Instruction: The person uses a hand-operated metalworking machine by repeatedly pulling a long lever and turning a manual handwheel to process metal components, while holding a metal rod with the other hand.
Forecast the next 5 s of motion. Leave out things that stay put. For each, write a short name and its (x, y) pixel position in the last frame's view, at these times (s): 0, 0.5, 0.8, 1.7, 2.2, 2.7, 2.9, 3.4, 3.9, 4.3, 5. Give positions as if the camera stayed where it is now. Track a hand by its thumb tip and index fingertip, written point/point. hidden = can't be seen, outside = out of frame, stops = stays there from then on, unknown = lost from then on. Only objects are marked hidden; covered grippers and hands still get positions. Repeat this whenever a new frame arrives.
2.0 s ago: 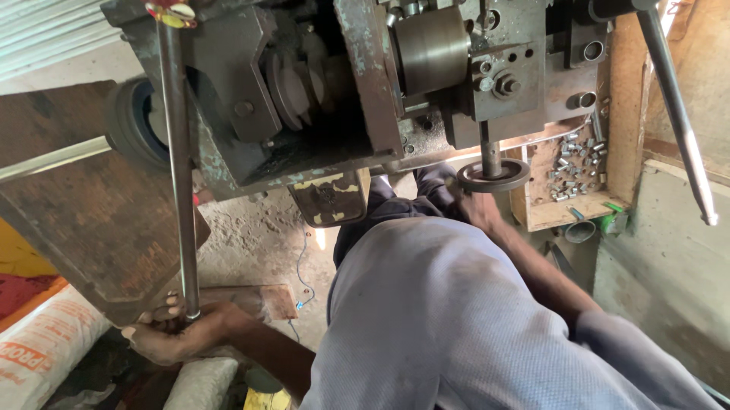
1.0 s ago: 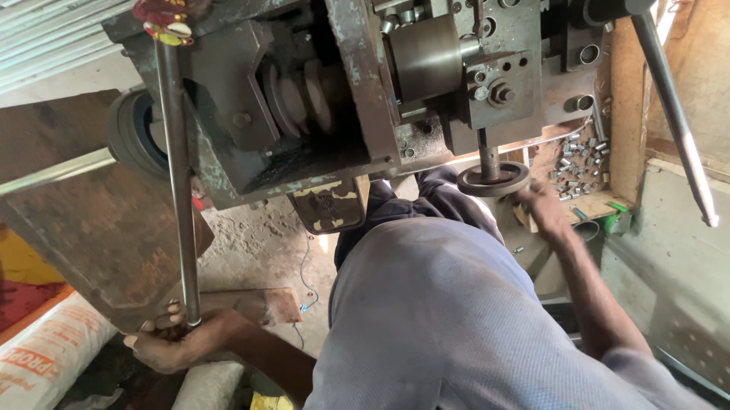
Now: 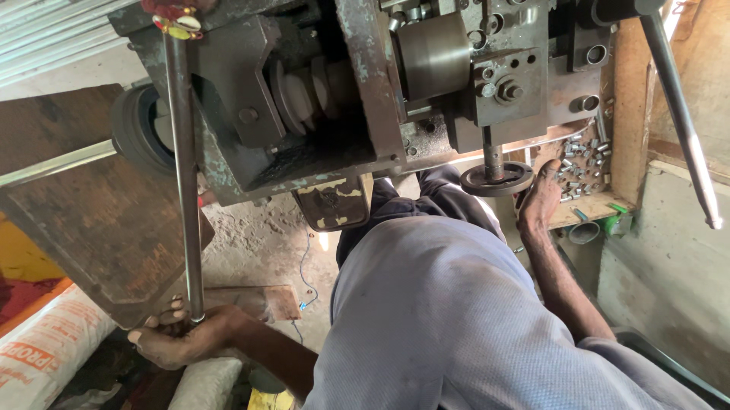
left hand: (161, 313)/(138, 326) (174, 301)/(141, 327) (181, 301)/(149, 327) (169, 303)/(131, 332) (171, 299)/(132, 336) (175, 308)/(138, 337) (150, 332)/(153, 326) (189, 307)/(159, 326) (171, 298)/(136, 331) (171, 301)/(136, 331) (168, 310)/(132, 332)
right hand: (558, 160)/(529, 192) (504, 185)/(499, 188) (471, 197)/(463, 202) (487, 194)/(480, 199) (552, 168)/(522, 195) (492, 188)/(487, 205) (480, 182)/(480, 189) (485, 184)/(471, 182) (507, 186)/(497, 182) (529, 177)/(506, 189) (536, 170)/(518, 200)

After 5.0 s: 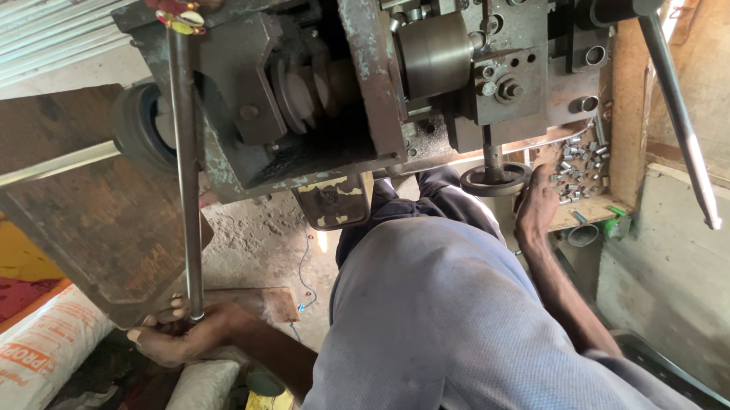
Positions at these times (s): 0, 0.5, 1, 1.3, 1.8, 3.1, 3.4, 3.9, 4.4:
left hand: (167, 308)/(131, 331) (173, 303)/(138, 334) (171, 313)/(142, 336) (169, 303)/(132, 336) (167, 305)/(132, 334) (181, 300)/(144, 334) (173, 304)/(138, 334) (156, 324)/(140, 329) (159, 319)/(131, 332)
right hand: (537, 170)/(519, 199) (512, 193)/(504, 194) (479, 188)/(464, 181) (506, 192)/(497, 188) (543, 170)/(515, 192) (469, 204)/(460, 207) (477, 190)/(470, 182) (465, 195)/(463, 189) (550, 164)/(516, 189)

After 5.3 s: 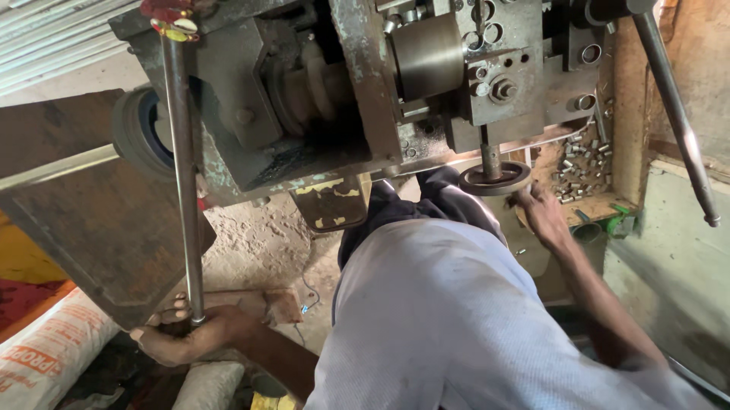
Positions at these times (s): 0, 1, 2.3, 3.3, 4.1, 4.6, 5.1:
left hand: (178, 301)/(146, 332) (151, 334)/(152, 325) (175, 307)/(145, 328) (166, 312)/(137, 329) (173, 302)/(142, 331) (174, 299)/(143, 330) (182, 307)/(156, 328)
right hand: (509, 195)/(502, 202) (467, 197)/(472, 193) (499, 182)/(498, 189) (483, 189)/(478, 182) (549, 164)/(522, 187) (468, 182)/(472, 181) (466, 189)/(461, 189)

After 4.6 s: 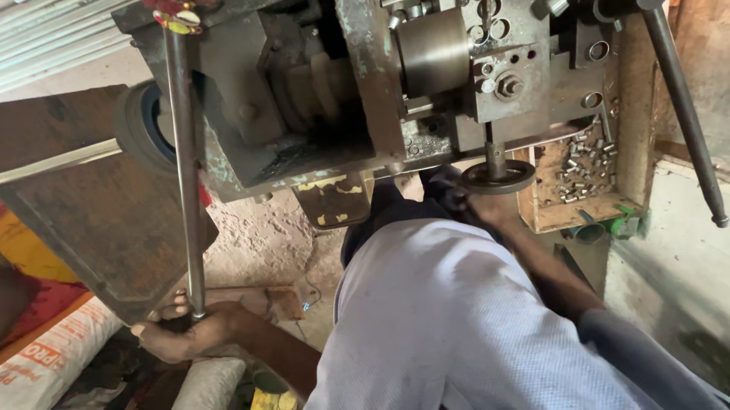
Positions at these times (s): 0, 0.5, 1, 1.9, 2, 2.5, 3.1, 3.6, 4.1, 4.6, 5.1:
right hand: (472, 180)/(476, 179) (470, 187)/(465, 187) (504, 187)/(495, 182) (554, 162)/(525, 188) (551, 160)/(528, 187) (489, 177)/(482, 180) (477, 187)/(462, 182) (481, 187)/(479, 181) (554, 165)/(524, 176) (535, 172)/(519, 193) (514, 197)/(506, 204)

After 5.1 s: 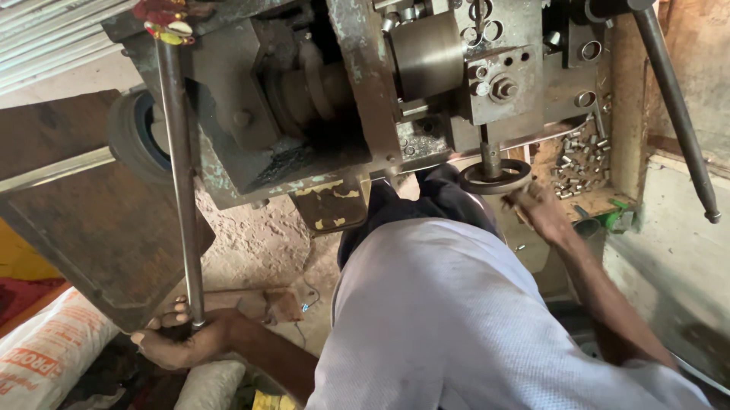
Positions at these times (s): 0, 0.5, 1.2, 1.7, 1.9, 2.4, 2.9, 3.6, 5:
right hand: (509, 196)/(501, 203) (468, 189)/(458, 189) (521, 172)/(501, 176) (551, 161)/(529, 189) (544, 160)/(524, 189) (506, 188)/(498, 198) (474, 180)/(463, 178) (502, 184)/(490, 202) (477, 198)/(473, 191)

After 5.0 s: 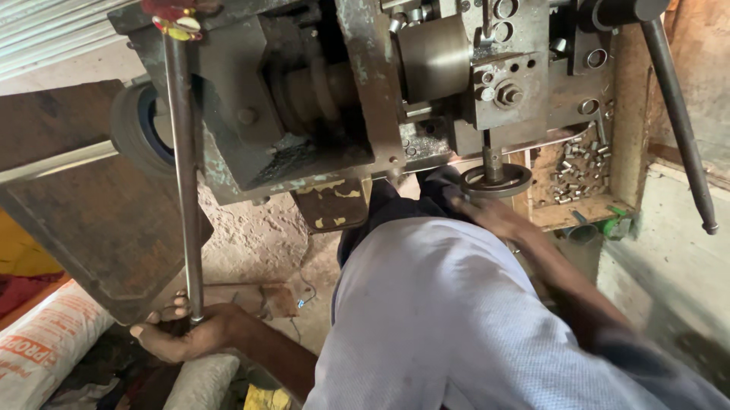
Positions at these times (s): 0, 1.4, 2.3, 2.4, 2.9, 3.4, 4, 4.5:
right hand: (482, 201)/(478, 194) (552, 167)/(521, 181) (508, 198)/(505, 208) (486, 213)/(480, 218) (462, 195)/(461, 192) (474, 203)/(473, 203) (552, 167)/(527, 188) (507, 186)/(502, 191)

